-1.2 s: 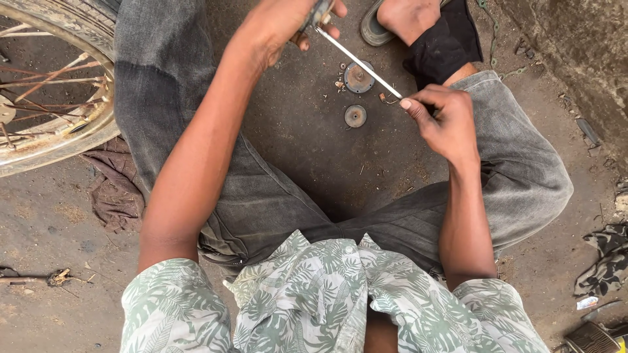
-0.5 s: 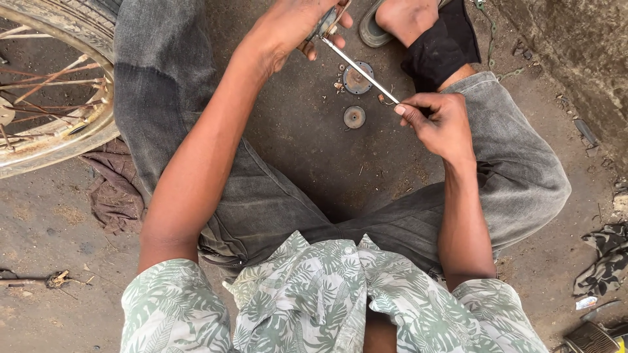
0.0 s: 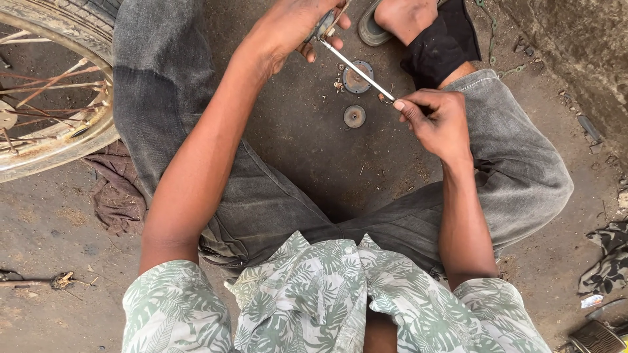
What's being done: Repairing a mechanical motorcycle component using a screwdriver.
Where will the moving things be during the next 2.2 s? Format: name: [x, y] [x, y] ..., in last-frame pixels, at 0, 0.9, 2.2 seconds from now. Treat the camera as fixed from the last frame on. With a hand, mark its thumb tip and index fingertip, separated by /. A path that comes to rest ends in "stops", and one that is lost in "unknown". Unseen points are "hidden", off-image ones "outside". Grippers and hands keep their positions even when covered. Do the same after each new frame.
left hand: outside/[342, 16] outside/[350, 10] [356, 2]/[357, 22]
right hand: [396, 102]/[397, 106] [387, 105]/[398, 103] [381, 114]/[387, 118]

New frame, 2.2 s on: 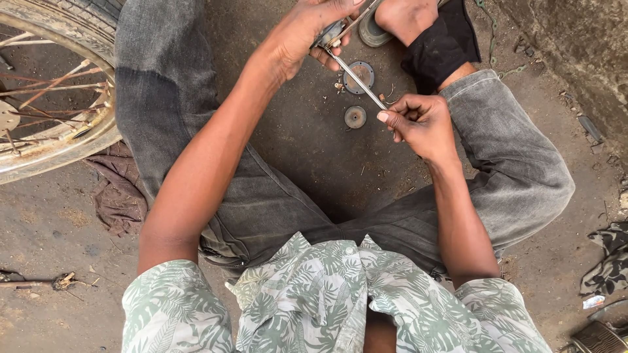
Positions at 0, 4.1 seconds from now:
long metal screwdriver: [373, 96] [364, 75]
round metal motorcycle horn body: [332, 33] [292, 3]
left hand: [354, 4]/[356, 24] outside
right hand: [380, 115]/[387, 119] [389, 100]/[394, 104]

